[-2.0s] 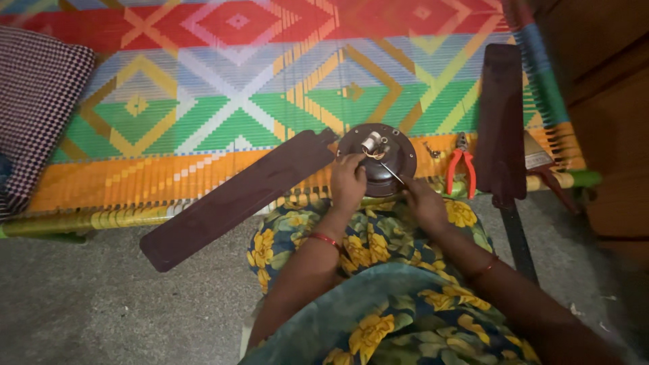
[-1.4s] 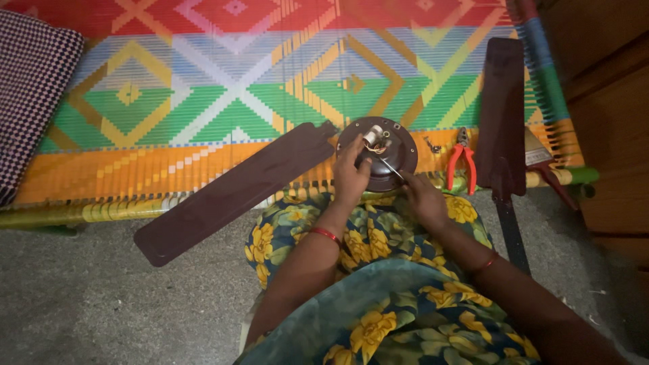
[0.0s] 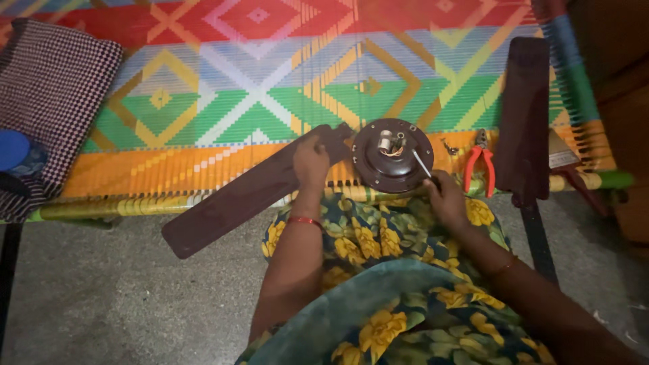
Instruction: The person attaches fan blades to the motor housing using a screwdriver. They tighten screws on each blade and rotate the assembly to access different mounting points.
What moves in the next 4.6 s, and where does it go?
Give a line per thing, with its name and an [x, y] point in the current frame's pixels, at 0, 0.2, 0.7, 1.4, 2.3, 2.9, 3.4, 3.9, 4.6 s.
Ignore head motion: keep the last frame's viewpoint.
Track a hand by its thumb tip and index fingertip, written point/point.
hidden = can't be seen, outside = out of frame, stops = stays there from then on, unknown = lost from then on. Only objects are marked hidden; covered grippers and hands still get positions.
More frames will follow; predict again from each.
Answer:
long brown fan blade: [257, 192] [252, 189] [252, 189] [252, 189] [253, 193] [259, 195] [261, 199] [271, 190] [266, 189]
screwdriver with dark handle: [429, 174] [425, 174] [421, 180] [427, 168] [417, 165] [430, 159] [432, 156] [430, 165] [429, 165]
left hand: [322, 145]/[316, 135] [341, 154]/[338, 148] [358, 175]/[355, 155] [360, 170]/[345, 150] [329, 179]/[301, 134] [327, 194]/[311, 145] [324, 195]/[311, 147] [329, 191]/[324, 143] [323, 196]/[328, 149]
right hand: [426, 182]/[429, 175] [419, 183]/[426, 175] [414, 187]/[421, 166] [419, 182]/[428, 157] [399, 177]/[425, 146] [421, 166]/[423, 146] [428, 163]/[427, 149] [420, 170]/[427, 159] [420, 171]/[428, 157]

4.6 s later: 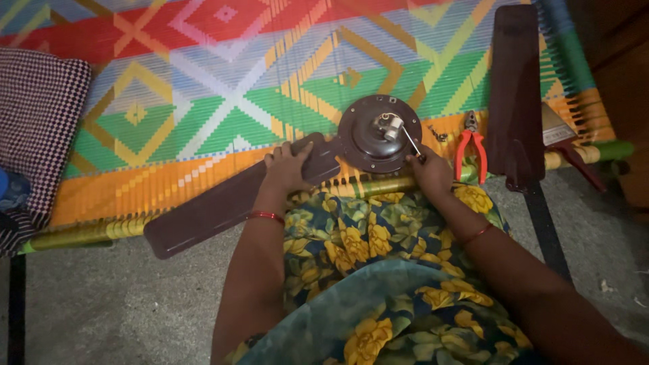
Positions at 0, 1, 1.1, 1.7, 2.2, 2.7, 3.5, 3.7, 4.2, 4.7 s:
long brown fan blade: [242, 197] [240, 172] [238, 171] [236, 164] stops
screwdriver with dark handle: [418, 152] [404, 164] [399, 167] [405, 166] [406, 163] [411, 163] [399, 171] [384, 171] [431, 160] [439, 129]
left hand: [311, 194]/[311, 144] [317, 182]/[307, 143] [325, 171]/[312, 143] [337, 159]/[336, 135] [342, 161]/[337, 136] [347, 159]/[343, 136] [344, 157]/[339, 134] stops
right hand: [408, 159]/[416, 143] [389, 177]/[416, 146] [386, 177]/[415, 148] [389, 177]/[418, 147] [392, 171]/[417, 141] [395, 172]/[420, 144] [389, 177]/[403, 163] [387, 181]/[387, 166] [426, 158]/[437, 150] [428, 134]/[435, 131]

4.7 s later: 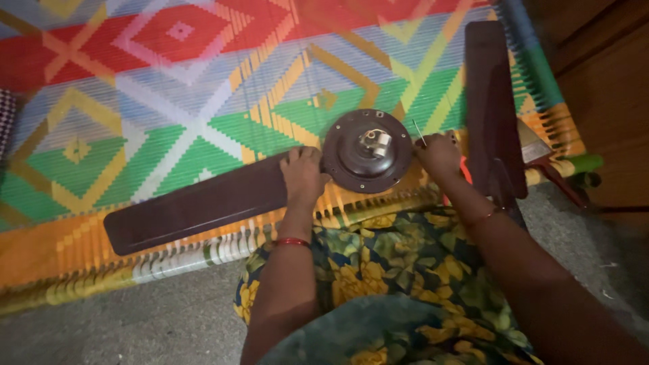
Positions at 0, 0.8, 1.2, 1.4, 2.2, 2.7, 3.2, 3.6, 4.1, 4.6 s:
screwdriver with dark handle: [424, 143] [410, 165] [349, 166] [338, 158] [332, 150] [329, 152] [327, 152] [328, 149] [360, 171] [369, 188]
left hand: [329, 179]/[321, 155] [332, 179]/[322, 152] [322, 167]/[324, 152] [322, 161]/[325, 151] [330, 181]/[318, 144] [312, 177]/[290, 150] [312, 176]/[289, 150] [321, 158]/[317, 146] [325, 160]/[327, 145] [325, 158]/[322, 147]
right hand: [413, 149]/[419, 145] [391, 168]/[397, 159] [342, 168]/[344, 161] [340, 162]/[342, 159] [337, 154]/[336, 149] [337, 154]/[337, 150] [338, 156]/[335, 151] [333, 155]/[334, 150] [350, 174]/[359, 163] [376, 219]/[371, 186]

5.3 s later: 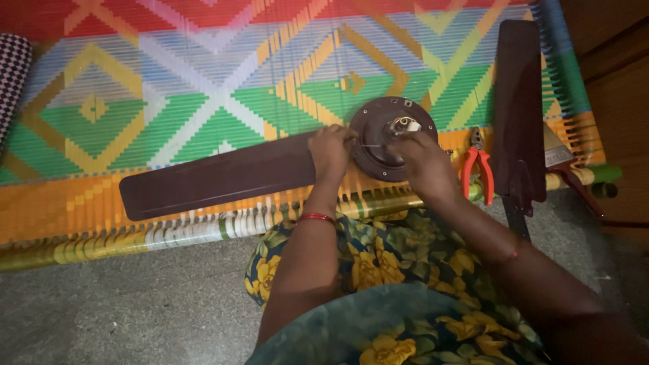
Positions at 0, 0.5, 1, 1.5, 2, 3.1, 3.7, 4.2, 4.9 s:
screwdriver with dark handle: [387, 147] [373, 140] [366, 137] [360, 136] [356, 135] [348, 133] [352, 131] stops
left hand: [352, 142]/[355, 136] [351, 139]/[356, 136] [353, 147]/[356, 135] [348, 140]/[355, 137] [349, 139]/[352, 137] [353, 131]/[355, 117] [357, 133]/[358, 113] [357, 131]/[355, 114] [357, 125]/[358, 114]
right hand: [403, 154]/[393, 146] [382, 151]/[373, 142] [376, 147]/[366, 136] [369, 143]/[361, 134] [352, 138]/[361, 128] [342, 129]/[362, 123] [349, 125]/[364, 116] [351, 123]/[363, 116] [356, 134]/[356, 119]

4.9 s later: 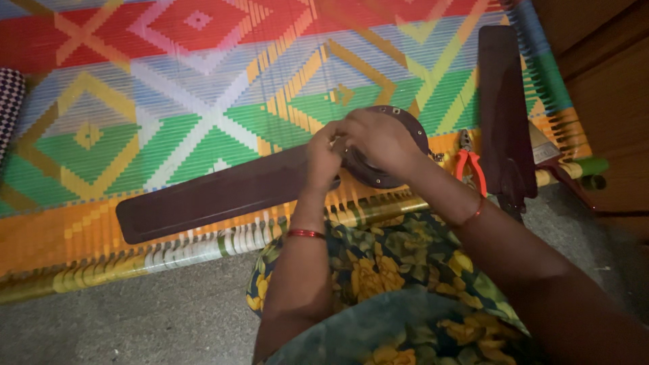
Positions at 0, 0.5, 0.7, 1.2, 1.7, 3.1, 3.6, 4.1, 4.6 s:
left hand: [347, 135]/[348, 124] [347, 138]/[349, 126] [351, 142]/[350, 129] [346, 141]/[349, 124] [344, 141]/[345, 130] [339, 125]/[344, 151] [306, 128]/[320, 136] [332, 104]/[334, 133] [353, 121]/[354, 144]
right hand: [347, 145]/[345, 130] [347, 146]/[346, 132] [349, 139]/[357, 127] [348, 138]/[353, 126] [349, 140]/[350, 133] [428, 151]/[426, 147] stops

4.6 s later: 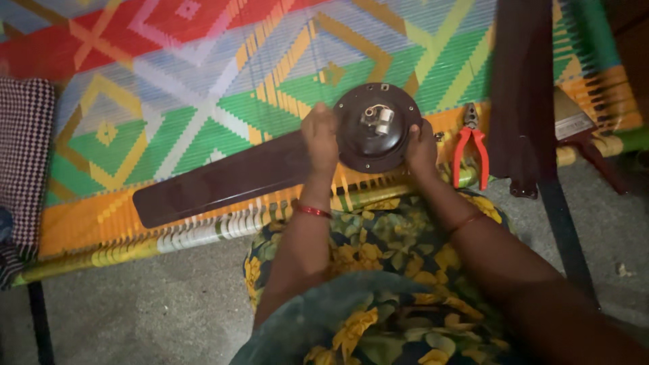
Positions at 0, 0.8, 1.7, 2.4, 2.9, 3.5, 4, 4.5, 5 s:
screwdriver with dark handle: hidden hidden hidden [316, 126] [312, 129] [307, 133] [276, 164] [248, 193] [241, 190]
left hand: [320, 105]/[325, 127] [300, 116]/[316, 133] [334, 102]/[328, 124] [297, 95]/[311, 118] [289, 115]/[298, 112] [283, 122]/[287, 118] [314, 104]/[313, 119] [279, 149]/[265, 144] [275, 150]/[262, 141]

